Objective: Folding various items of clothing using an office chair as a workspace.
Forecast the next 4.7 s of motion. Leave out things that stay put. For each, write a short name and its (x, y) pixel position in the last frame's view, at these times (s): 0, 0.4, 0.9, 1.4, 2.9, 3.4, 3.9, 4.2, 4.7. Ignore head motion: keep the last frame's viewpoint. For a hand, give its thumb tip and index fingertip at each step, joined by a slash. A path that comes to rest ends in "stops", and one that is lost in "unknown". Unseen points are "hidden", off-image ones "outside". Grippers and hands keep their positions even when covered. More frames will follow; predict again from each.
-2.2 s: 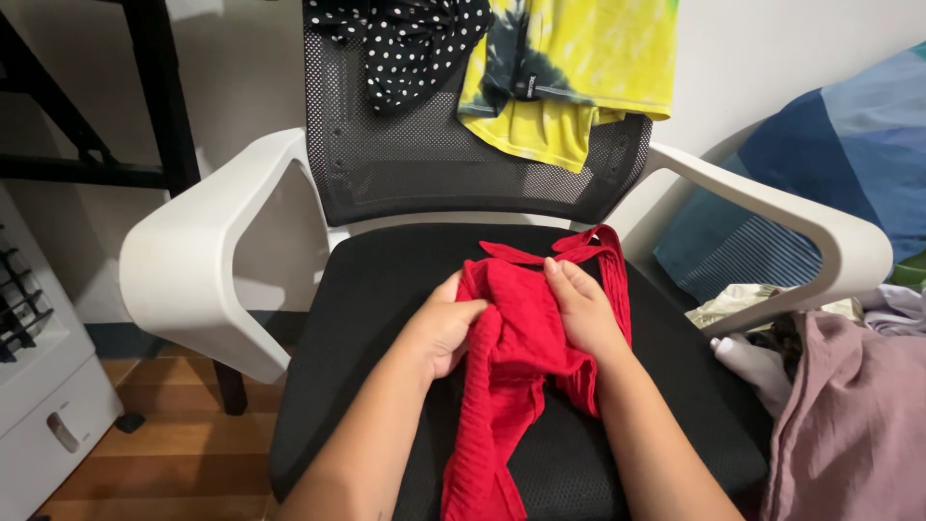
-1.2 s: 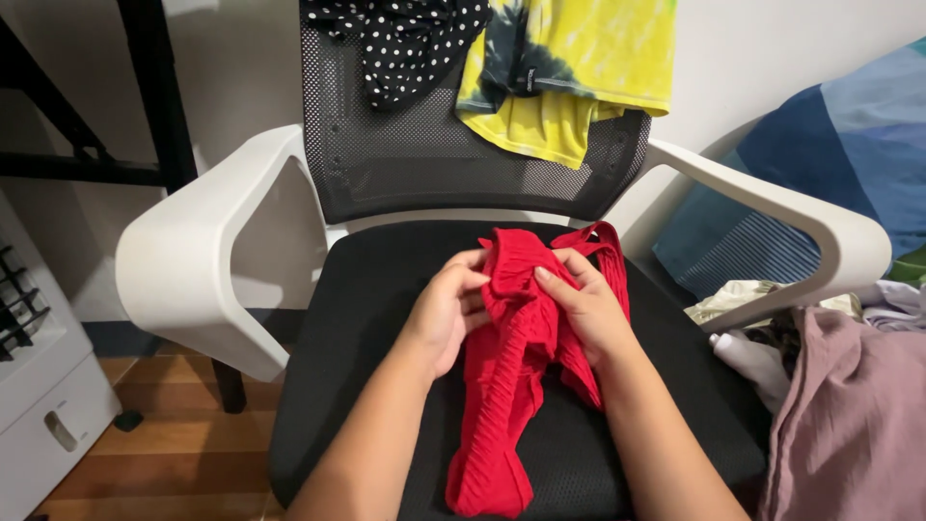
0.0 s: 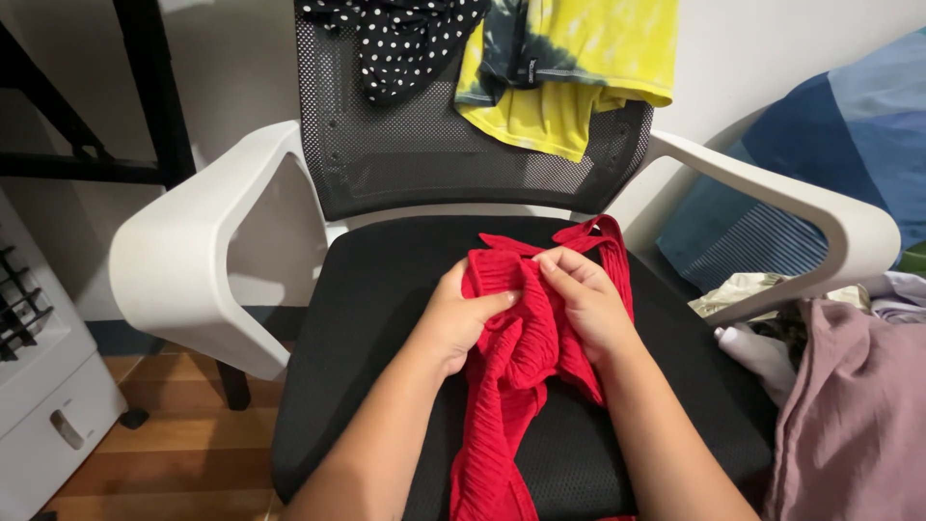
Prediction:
left hand: (515, 293)/(506, 259) (487, 300)/(494, 244) (522, 274)/(509, 249) (494, 300)/(491, 268) (517, 276)/(525, 272) (532, 287)/(528, 263) (533, 292)/(523, 265) (533, 287)/(506, 247) (495, 299)/(506, 240)
right hand: (547, 261)/(535, 265) (540, 272)/(534, 275) (535, 266)/(530, 269) (518, 299)/(524, 288) (564, 251)/(553, 253) (547, 255)/(541, 256) (548, 265)/(545, 273) (549, 276)/(556, 276) (535, 283)/(553, 266)

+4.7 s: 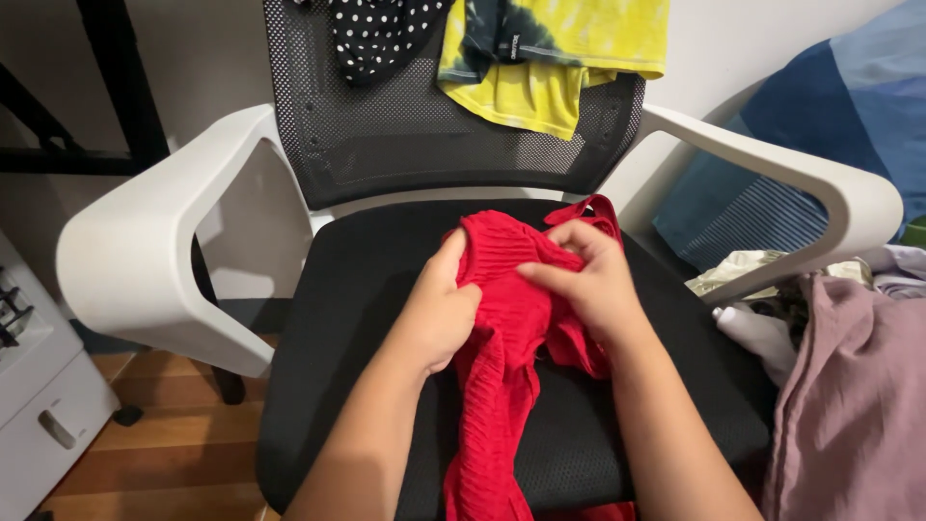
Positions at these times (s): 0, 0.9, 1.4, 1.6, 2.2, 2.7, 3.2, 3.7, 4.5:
red ribbed bikini top: (509, 316) (509, 321) (509, 305) (499, 297) (510, 292) (510, 285) (533, 268) (494, 269) (496, 260)
left hand: (486, 287)/(495, 226) (500, 288)/(493, 230) (471, 271)/(477, 223) (473, 254)/(439, 232) (472, 259)/(493, 222) (473, 258)/(448, 230) (467, 265)/(480, 250) (444, 238)/(446, 204) (410, 233)/(415, 203)
right hand: (526, 269)/(545, 252) (519, 270)/(532, 247) (543, 254)/(511, 251) (527, 276)/(496, 248) (547, 240)/(505, 238) (533, 259)/(531, 224) (556, 163)/(550, 152) (538, 249)/(513, 240) (574, 211)/(569, 209)

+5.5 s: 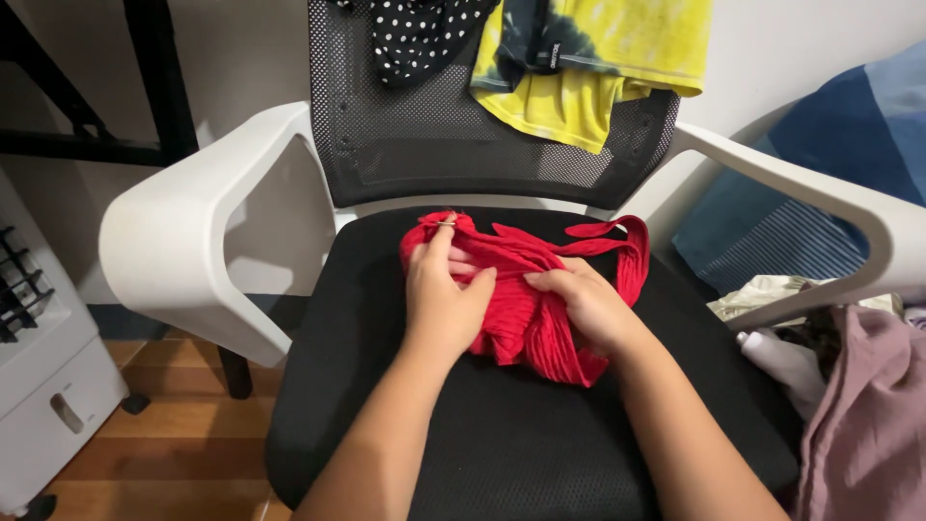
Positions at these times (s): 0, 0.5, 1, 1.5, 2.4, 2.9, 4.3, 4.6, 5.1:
red ribbed bikini top: (518, 297) (526, 286) (528, 269) (534, 269) (530, 258) (528, 283) (528, 324) (545, 322) (527, 305)
left hand: (486, 270)/(448, 217) (517, 270)/(458, 217) (496, 249)/(503, 242) (495, 241)/(510, 237) (493, 288)/(501, 235) (479, 246)/(483, 245) (494, 251)/(501, 267) (491, 261)/(499, 244) (461, 229)/(467, 219)
right hand: (537, 277)/(515, 270) (551, 241)/(540, 232) (575, 232)/(550, 221) (576, 230)/(558, 221) (585, 229)/(557, 211) (564, 279)/(545, 242) (548, 273)/(535, 248) (566, 276)/(555, 246) (562, 253)/(540, 248)

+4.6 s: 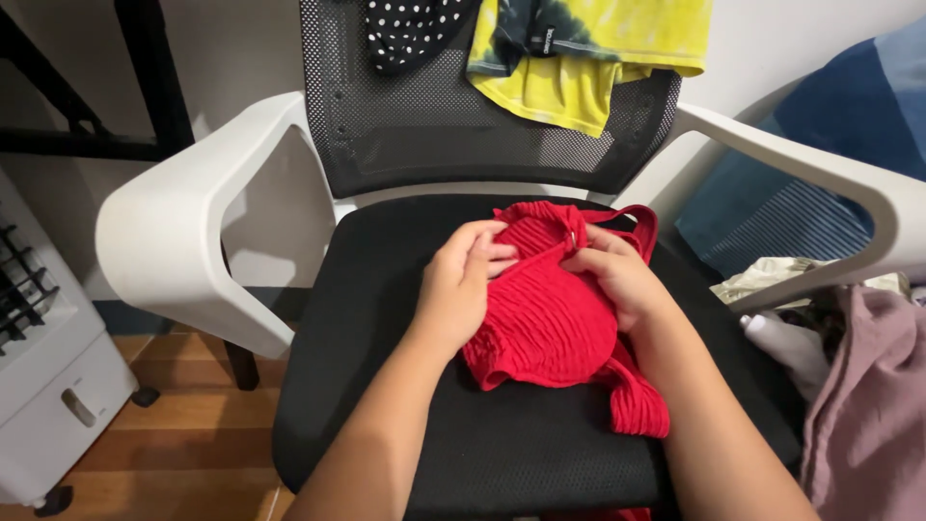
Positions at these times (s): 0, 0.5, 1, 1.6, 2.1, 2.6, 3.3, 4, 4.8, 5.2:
red ribbed bikini top: (547, 307) (528, 290) (532, 287) (510, 269) (536, 281) (515, 290) (515, 285) (524, 274) (508, 275) (510, 280)
left hand: (491, 246)/(499, 228) (459, 214)/(466, 203) (426, 207)/(447, 204) (446, 212)/(438, 205) (441, 210)/(406, 199) (494, 251)/(494, 237) (479, 230)/(482, 222) (499, 256)/(499, 230) (481, 243)/(472, 214) (471, 291)/(473, 272)
right hand: (568, 260)/(556, 230) (563, 236)/(541, 232) (584, 229)/(567, 245) (559, 217)/(520, 211) (585, 211)/(562, 190) (535, 241)/(536, 234) (539, 237)/(521, 235) (575, 205)/(521, 213) (550, 223)/(521, 217) (553, 216)/(531, 222)

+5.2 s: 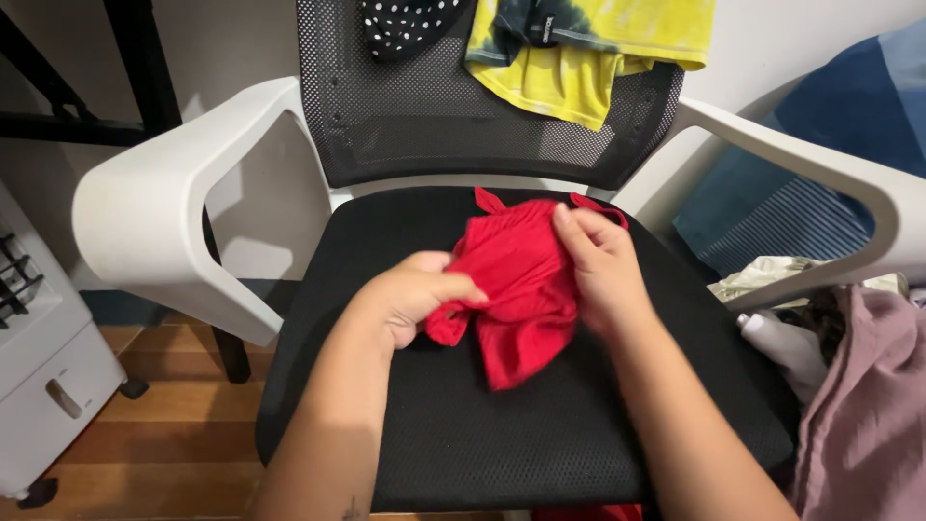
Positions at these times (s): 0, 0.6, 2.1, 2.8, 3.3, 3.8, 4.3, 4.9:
red ribbed bikini top: (518, 278) (519, 254) (554, 260) (536, 266) (556, 278) (526, 261) (533, 278) (503, 262)
left hand: (478, 288)/(481, 269) (470, 262)/(485, 216) (511, 252)/(511, 234) (477, 209)/(471, 193) (537, 243)/(519, 218) (478, 213)/(461, 224) (501, 232)/(504, 238) (479, 212)/(468, 239)
right hand: (563, 214)/(540, 219) (575, 215)/(544, 209) (635, 210)/(649, 214) (567, 223)/(558, 213) (584, 212)/(572, 197) (625, 192)/(633, 204) (600, 219)/(596, 213) (506, 258)/(522, 244)

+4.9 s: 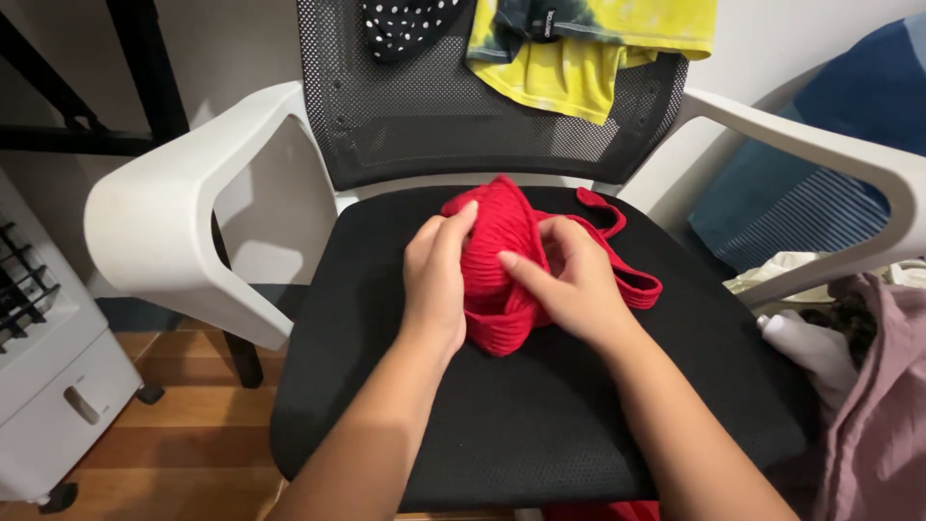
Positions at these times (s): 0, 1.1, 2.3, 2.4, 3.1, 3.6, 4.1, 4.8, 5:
red ribbed bikini top: (503, 263) (544, 258) (486, 278) (490, 274) (524, 276) (519, 246) (510, 275) (523, 290) (515, 279)
left hand: (478, 214)/(469, 240) (469, 220)/(469, 208) (431, 210)/(452, 207) (435, 202)/(466, 199) (498, 229)/(475, 231) (450, 209)/(458, 213) (442, 199)/(441, 193) (536, 254)/(500, 230) (493, 221)/(472, 210)
right hand: (507, 259)/(523, 244) (589, 210)/(585, 217) (539, 309)/(509, 241) (546, 298)/(514, 232) (520, 290)/(533, 257) (589, 232)/(582, 232) (631, 188)/(548, 201) (555, 236)/(570, 211) (541, 244)/(533, 249)

